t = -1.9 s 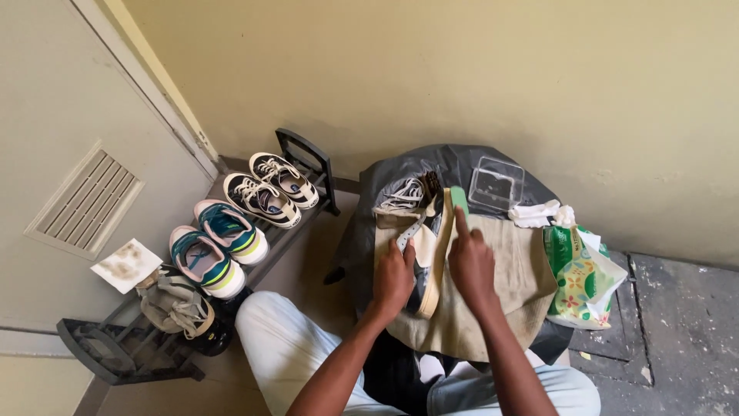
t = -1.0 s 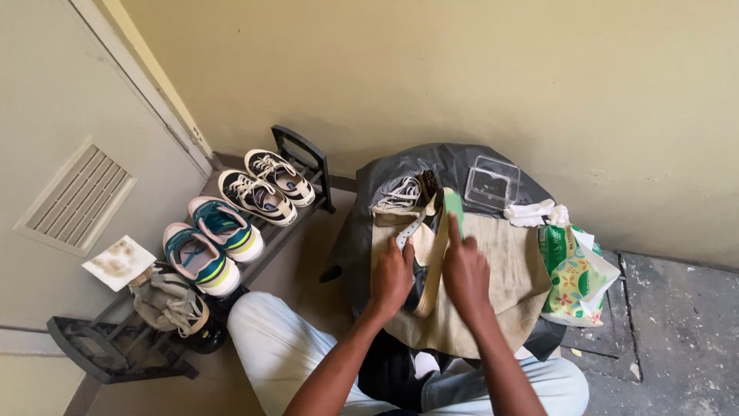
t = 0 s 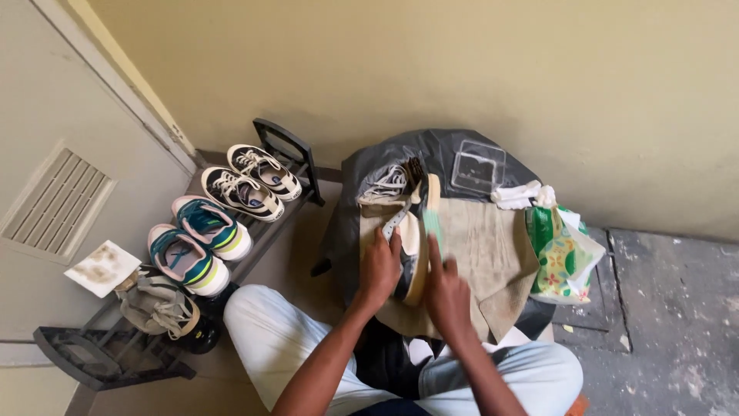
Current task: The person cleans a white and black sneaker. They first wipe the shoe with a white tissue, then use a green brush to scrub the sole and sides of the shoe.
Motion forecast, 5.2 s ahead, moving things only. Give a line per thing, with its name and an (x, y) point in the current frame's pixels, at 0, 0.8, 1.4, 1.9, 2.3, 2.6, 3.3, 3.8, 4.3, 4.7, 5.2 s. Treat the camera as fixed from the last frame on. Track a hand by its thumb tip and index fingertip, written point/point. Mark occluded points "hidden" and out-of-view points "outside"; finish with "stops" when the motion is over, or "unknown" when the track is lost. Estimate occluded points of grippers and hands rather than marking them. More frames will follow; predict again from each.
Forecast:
green scrub brush: (432, 230) (426, 211) (428, 240) (417, 299) (431, 224) (426, 297) (428, 297) (432, 257) (434, 218) (429, 284) (429, 256)
right hand: (434, 275)/(430, 236) (435, 251)/(428, 216) (433, 285)/(426, 248) (428, 349)/(416, 311) (437, 265)/(433, 230) (436, 346)/(426, 308) (437, 330)/(436, 305) (448, 294)/(443, 267) (453, 249)/(438, 229) (447, 316)/(436, 292) (447, 293)/(439, 269)

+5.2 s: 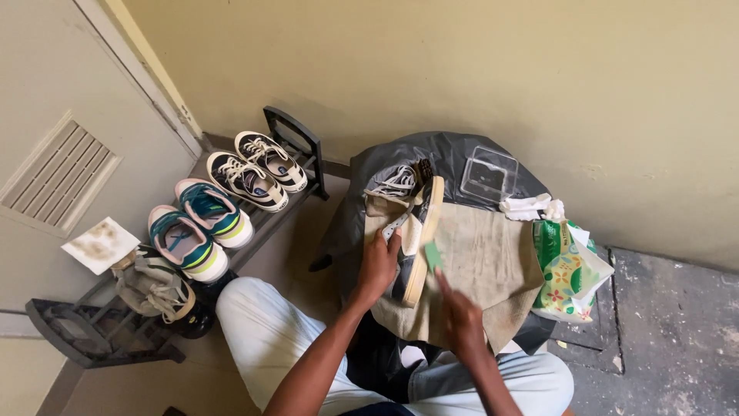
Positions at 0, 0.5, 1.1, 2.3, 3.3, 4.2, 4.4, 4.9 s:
green scrub brush: (434, 260) (442, 216) (489, 174) (458, 259) (443, 315) (445, 286) (443, 306) (438, 173)
left hand: (398, 232)/(392, 232) (401, 233)/(390, 231) (407, 246)/(393, 256) (407, 297)/(404, 273) (408, 295)/(408, 282) (411, 295)/(408, 275) (411, 296)/(409, 279) (410, 292)/(406, 272)
right hand: (448, 299)/(444, 274) (459, 248)/(443, 224) (497, 180)/(488, 172) (468, 288)/(472, 267) (446, 353)/(447, 329) (453, 323)/(447, 303) (450, 342)/(446, 321) (444, 188)/(437, 179)

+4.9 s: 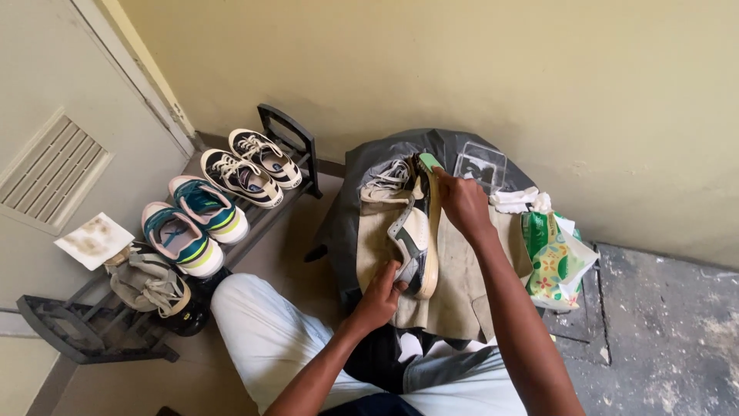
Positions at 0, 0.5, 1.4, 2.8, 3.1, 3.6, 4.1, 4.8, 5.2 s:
white and black sneaker: (417, 233) (419, 234) (438, 230) (444, 239) (433, 236) (436, 237) (469, 234) (421, 257) (422, 257)
green scrub brush: (432, 166) (440, 268) (479, 268) (497, 235) (482, 259) (484, 261) (490, 265) (498, 250) (483, 246)
left hand: (405, 283)/(402, 263) (405, 283)/(403, 273) (463, 246)/(458, 245) (454, 227)/(450, 237) (453, 227)/(448, 231) (456, 225)/(451, 224) (474, 203)/(468, 202) (480, 217)/(461, 222) (472, 208)/(448, 222)
right hand: (437, 181)/(431, 173) (445, 303)/(446, 278) (474, 310)/(484, 280) (485, 278)/(499, 252) (467, 299)/(483, 279) (469, 299)/(485, 280) (476, 300)/(492, 285) (486, 283)/(499, 259) (471, 277)/(484, 253)

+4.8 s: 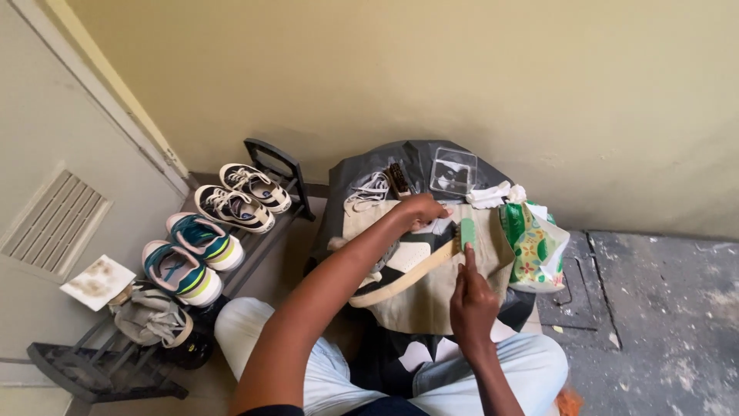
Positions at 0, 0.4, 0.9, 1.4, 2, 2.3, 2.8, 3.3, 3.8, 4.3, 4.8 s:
green scrub brush: (468, 239) (458, 239) (425, 254) (430, 247) (433, 254) (469, 169) (450, 173) (456, 223) (454, 220) (450, 219) (436, 220)
left hand: (452, 213)/(436, 221) (444, 207)/(423, 222) (425, 208)/(417, 229) (421, 209)/(421, 227) (418, 208)/(419, 222) (417, 211)/(418, 227) (413, 212)/(414, 228) (422, 214)/(420, 230) (419, 212)/(422, 227) stops
right hand: (462, 272)/(469, 247) (451, 271)/(459, 246) (419, 289)/(423, 264) (429, 285)/(428, 258) (433, 292)/(429, 266) (468, 187)/(465, 175) (458, 169)/(463, 173) (455, 251)/(456, 228) (458, 249)/(458, 225) (459, 253)/(451, 226) (445, 255)/(434, 227)

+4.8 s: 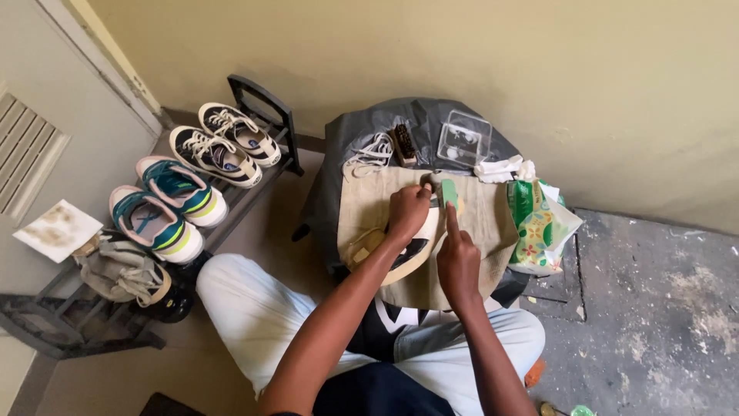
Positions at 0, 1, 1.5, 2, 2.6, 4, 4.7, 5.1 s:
green scrub brush: (449, 198) (456, 198) (452, 219) (438, 237) (431, 235) (449, 175) (453, 173) (448, 186)
left hand: (427, 185)/(430, 203) (418, 183)/(422, 200) (420, 185)/(424, 195) (418, 185)/(415, 203) (422, 184)/(424, 186) (417, 183)/(418, 186) (410, 188)/(413, 189) (404, 189)/(407, 189)
right hand: (453, 236)/(447, 206) (456, 239)/(455, 207) (450, 261)/(451, 230) (442, 290)/(441, 251) (442, 279)/(428, 248) (460, 210)/(451, 182) (460, 207)/(452, 178) (456, 222)/(448, 193)

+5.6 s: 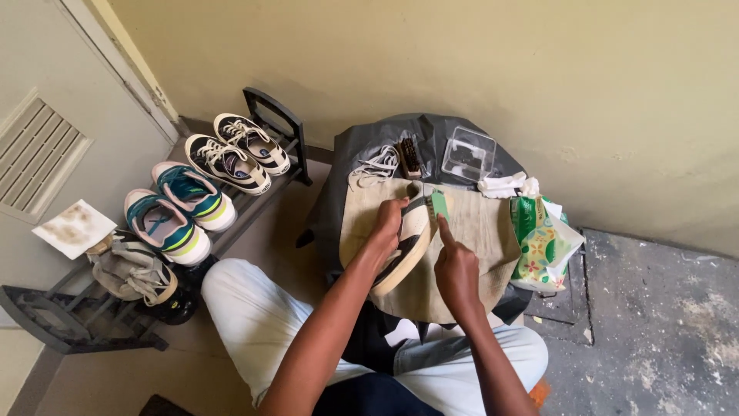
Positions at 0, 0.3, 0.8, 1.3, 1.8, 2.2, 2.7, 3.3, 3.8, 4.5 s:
white and black sneaker: (410, 240) (413, 238) (414, 240) (415, 240) (418, 239) (418, 239) (426, 229) stops
green scrub brush: (440, 209) (446, 181) (439, 213) (432, 240) (430, 251) (442, 224) (455, 248) (457, 246) (460, 224) (458, 246)
left hand: (405, 200)/(408, 199) (410, 199)/(414, 199) (413, 200)/(416, 200) (417, 199)/(420, 198) (418, 197)/(424, 201) (416, 194)/(423, 199) (432, 185)/(436, 199) (451, 213)/(449, 231) (451, 207)/(443, 225) (446, 215)/(444, 230)
right hand: (449, 250)/(438, 219) (452, 203)/(444, 184) (449, 253)/(443, 221) (443, 280)/(429, 250) (456, 296)/(432, 263) (461, 261)/(448, 231) (464, 295)/(460, 260) (457, 294)/(461, 255) (463, 264)/(464, 229) (455, 294)/(456, 257)

